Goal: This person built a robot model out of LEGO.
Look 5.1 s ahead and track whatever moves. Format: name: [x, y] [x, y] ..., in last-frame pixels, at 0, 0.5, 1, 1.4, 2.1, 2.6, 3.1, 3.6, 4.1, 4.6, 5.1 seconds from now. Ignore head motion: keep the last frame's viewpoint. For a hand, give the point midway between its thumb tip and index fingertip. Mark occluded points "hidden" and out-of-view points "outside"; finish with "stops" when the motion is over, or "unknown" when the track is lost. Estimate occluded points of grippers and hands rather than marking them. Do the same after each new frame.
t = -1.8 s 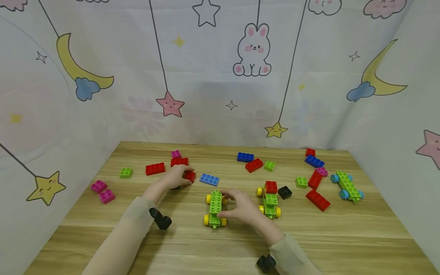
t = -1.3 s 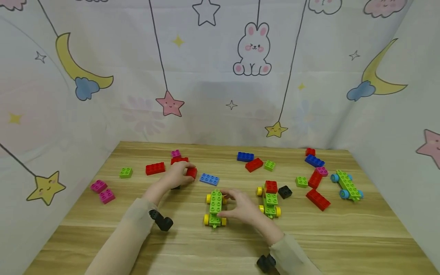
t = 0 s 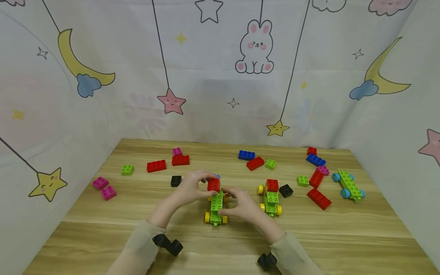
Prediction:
right hand: [216, 198] [215, 197] [216, 198] [215, 197] [218, 189] stops

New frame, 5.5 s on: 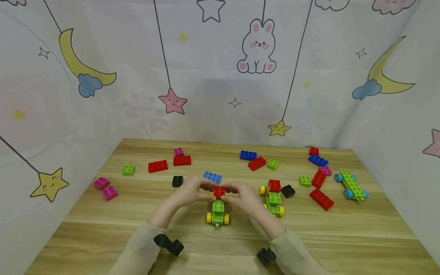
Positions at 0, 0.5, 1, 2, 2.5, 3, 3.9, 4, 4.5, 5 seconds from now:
small square red brick: [219, 192] [219, 192] [219, 192] [215, 191] [205, 187] [197, 183] [194, 178] stops
green brick car with yellow wheels: [218, 208] [218, 208] [218, 208] [213, 206] [204, 203] [196, 198] [193, 193] stops
left hand: [214, 191] [214, 191] [214, 191] [212, 190] [203, 186] [194, 182] [191, 177] stops
right hand: [217, 190] [218, 190] [217, 190] [214, 188] [205, 185] [208, 178] [213, 175] [212, 175] [211, 176] [213, 172]

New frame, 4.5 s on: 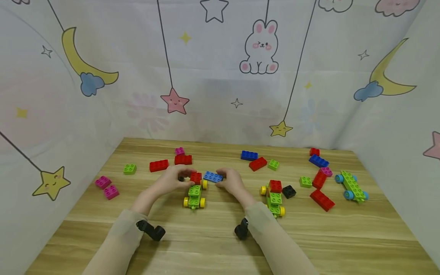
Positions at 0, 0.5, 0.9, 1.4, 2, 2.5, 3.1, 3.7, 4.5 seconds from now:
light blue flat plate: [213, 177] [216, 172] [216, 165] [221, 176] [232, 206] [233, 219] [237, 230] [236, 234] [235, 235]
left hand: [192, 177] [193, 176] [193, 174] [202, 171] [221, 201] [223, 216] [226, 228] [224, 233] [224, 234]
right hand: [212, 176] [214, 172] [215, 165] [221, 176] [232, 205] [233, 216] [236, 229] [235, 234] [235, 235]

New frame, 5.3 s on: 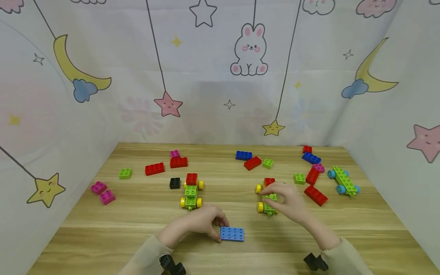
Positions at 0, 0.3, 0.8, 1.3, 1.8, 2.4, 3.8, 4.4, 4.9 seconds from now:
long red brick: [316, 196] [316, 196] [316, 196] [314, 195] [315, 194] [316, 186] [249, 210] [245, 225] [244, 229]
right hand: [257, 196] [282, 180] [300, 181] [305, 188] [306, 191] [307, 183] [240, 209] [235, 225] [235, 229]

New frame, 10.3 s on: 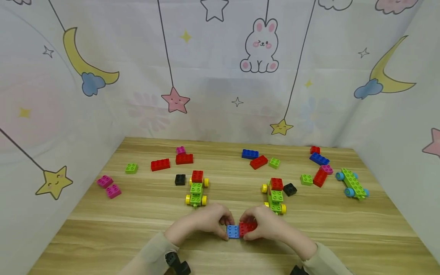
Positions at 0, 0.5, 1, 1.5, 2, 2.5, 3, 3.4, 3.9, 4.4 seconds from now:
left hand: [227, 231] [228, 231] [228, 231] [228, 228] [246, 191] [253, 170] [256, 162] [254, 162] stops

